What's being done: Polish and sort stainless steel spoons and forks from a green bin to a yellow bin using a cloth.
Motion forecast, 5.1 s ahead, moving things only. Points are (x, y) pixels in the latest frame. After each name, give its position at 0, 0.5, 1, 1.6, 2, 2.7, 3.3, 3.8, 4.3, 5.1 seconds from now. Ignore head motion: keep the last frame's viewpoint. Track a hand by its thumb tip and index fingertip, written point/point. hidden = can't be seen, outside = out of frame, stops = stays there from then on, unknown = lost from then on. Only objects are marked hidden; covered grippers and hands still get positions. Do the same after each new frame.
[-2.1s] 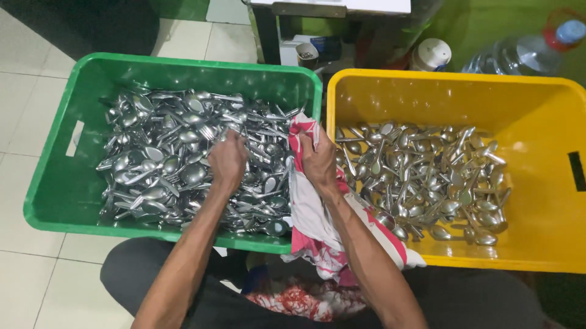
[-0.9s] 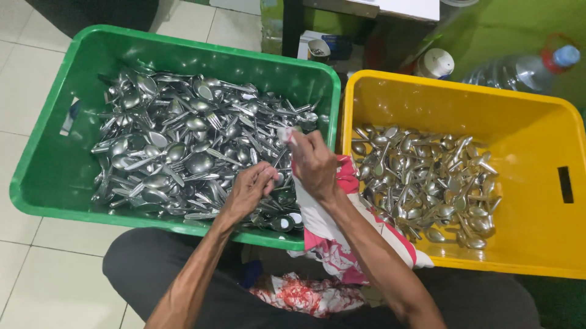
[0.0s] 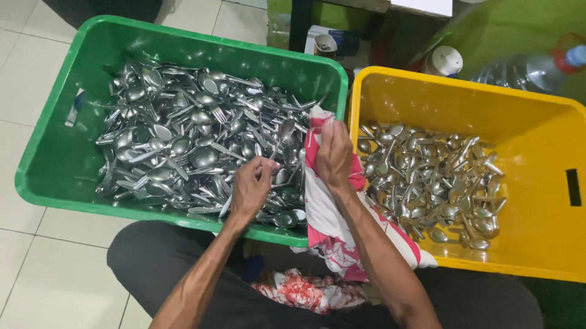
pink and white cloth: (330, 210) (332, 220) (329, 202) (323, 208) (327, 209) (331, 205) (334, 209) (329, 213) (334, 219) (339, 218)
steel spoon: (282, 140) (283, 160) (279, 131) (287, 134) (291, 130) (297, 129) (294, 130) (313, 119) (274, 152) (285, 132)
left hand: (270, 166)/(278, 170) (278, 169)/(284, 179) (274, 160)/(283, 163) (280, 162)/(289, 168) (286, 164)/(293, 173) (288, 160)/(295, 169) (290, 162)/(294, 173) (309, 169)/(295, 170) (286, 143)/(292, 140) (297, 173)/(308, 171)
right hand: (327, 123)/(320, 131) (293, 147)/(294, 146) (319, 123)/(322, 140) (307, 153)/(303, 140) (301, 147)/(296, 149) (325, 143)/(323, 146) (299, 147)/(301, 146) (311, 127)/(307, 136) (276, 165)/(280, 175) (295, 150)/(292, 167)

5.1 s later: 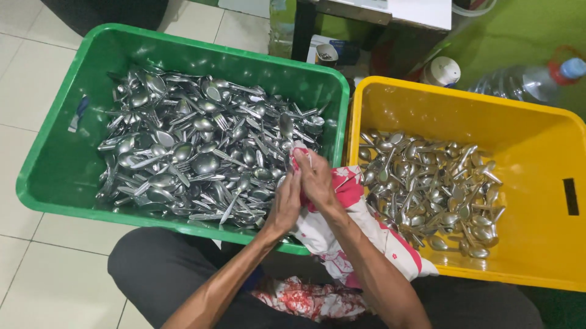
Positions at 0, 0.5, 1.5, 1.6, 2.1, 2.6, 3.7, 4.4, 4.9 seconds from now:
pink and white cloth: (339, 222) (348, 220) (328, 215) (329, 218) (334, 223) (340, 217) (356, 216) (354, 219) (349, 217)
steel spoon: (287, 135) (274, 146) (288, 149) (283, 146) (292, 156) (272, 168) (364, 132) hidden hidden
left hand: (298, 176)/(309, 174) (292, 149)/(306, 164) (274, 166)/(282, 158) (276, 163)/(287, 157) (287, 171)/(291, 157) (259, 151)/(275, 144) (350, 112)/(345, 100) (307, 133)/(308, 129) (241, 125)/(237, 119)
right hand: (297, 153)/(293, 170) (287, 163)/(290, 178) (319, 127)/(321, 130) (314, 136)/(312, 136) (291, 142)/(289, 140) (297, 152)/(295, 146) (270, 209)/(271, 212) (280, 213)/(282, 208) (271, 210)/(271, 200)

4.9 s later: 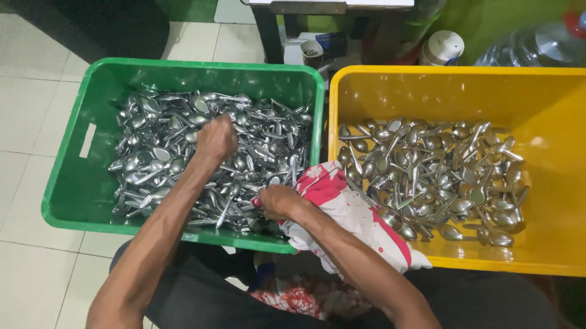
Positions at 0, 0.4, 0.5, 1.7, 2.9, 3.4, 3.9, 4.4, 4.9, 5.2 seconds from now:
pink and white cloth: (346, 212) (347, 211) (347, 211) (331, 211) (328, 213) (330, 214) (323, 212) (330, 215) (332, 213) (334, 210)
steel spoon: hidden (230, 142) (247, 177) (258, 165) (272, 163) (272, 165) (260, 144) (269, 158) stops
left hand: (231, 134)/(228, 129) (236, 157)/(237, 162) (243, 169)/(244, 177) (254, 170)/(262, 180) (259, 172)/(265, 182) (261, 173)/(266, 180) (251, 170)/(260, 171) (264, 173)/(269, 175) stops
right hand: (268, 212)/(268, 203) (260, 201)/(266, 194) (259, 200)/(266, 192) (260, 155)/(256, 148) (282, 132)/(280, 132) (281, 137)/(281, 137) (295, 131)/(294, 126) (283, 135)/(283, 137) (276, 148)/(277, 146) (275, 147)/(276, 147)

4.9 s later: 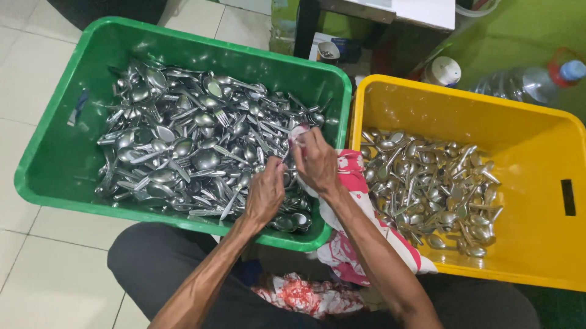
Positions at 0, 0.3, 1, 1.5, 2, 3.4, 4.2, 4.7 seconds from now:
pink and white cloth: (348, 215) (349, 212) (340, 192) (349, 216) (348, 219) (333, 206) (344, 191) (340, 206)
steel spoon: (287, 155) (287, 155) (296, 135) (299, 130) (307, 137) (363, 110) (297, 174) (321, 199)
left hand: (281, 167)/(287, 170) (282, 168)/(287, 172) (282, 163)/(291, 169) (292, 162)/(297, 171) (294, 153)/(295, 145) (295, 150)/(296, 170) (288, 163)/(286, 169) (292, 152)/(314, 162)
right hand: (297, 144)/(299, 143) (295, 143)/(296, 143) (352, 117)/(345, 123) (319, 145)/(315, 151) (300, 162)/(312, 146) (387, 107)/(378, 106) (302, 199)/(291, 182) (338, 162)/(342, 178)

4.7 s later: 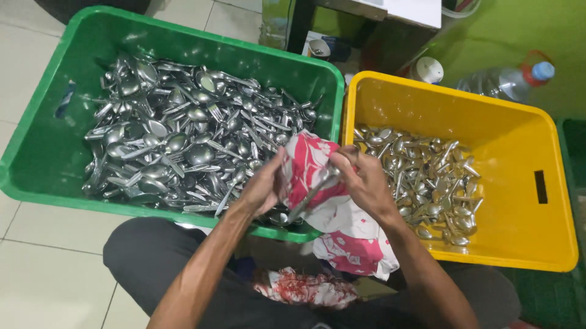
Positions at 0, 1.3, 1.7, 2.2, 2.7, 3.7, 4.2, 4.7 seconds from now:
pink and white cloth: (330, 201) (332, 223) (326, 220) (334, 187) (333, 204) (331, 214) (356, 216) (339, 193)
steel spoon: (311, 194) (296, 168) (297, 159) (298, 148) (300, 155) (303, 150) (272, 162) (293, 148)
left hand: (282, 150)/(303, 159) (304, 187)/(304, 181) (285, 166)/(285, 184) (285, 164)/(296, 176) (287, 170)/(298, 182) (282, 167)/(280, 179) (266, 141)/(283, 140) (285, 142)/(300, 142)
right hand: (327, 157)/(331, 173) (300, 130)/(305, 141) (300, 181)/(291, 166) (349, 129)/(340, 117) (313, 127)/(310, 122) (290, 153)/(293, 163) (290, 153)/(284, 148) (328, 162)/(334, 147)

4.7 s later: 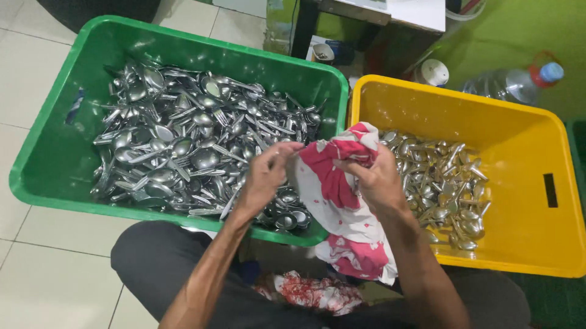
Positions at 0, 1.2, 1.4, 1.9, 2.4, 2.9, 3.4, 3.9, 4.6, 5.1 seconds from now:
pink and white cloth: (343, 196) (338, 221) (346, 217) (350, 251) (470, 254) (366, 184) (333, 203) (338, 207) (332, 229) (333, 227)
steel spoon: (298, 152) (279, 151) (275, 163) (340, 132) hidden hidden hidden hidden hidden hidden
left hand: (289, 145)/(305, 145) (269, 133)/(297, 141) (260, 135)/(282, 152) (327, 89)/(336, 77) (398, 314)/(401, 267) (371, 235)/(346, 246) (239, 157)/(238, 154) (234, 151)/(233, 144) (265, 178)/(272, 191) (267, 180)/(274, 192)
right hand: (332, 166)/(339, 150) (292, 173)/(283, 157) (280, 194)/(273, 190) (272, 281)/(262, 259) (542, 252)/(540, 244) (372, 130)/(370, 118) (321, 148)/(327, 139) (332, 130)/(322, 133) (277, 158)/(278, 155) (285, 152)/(286, 151)

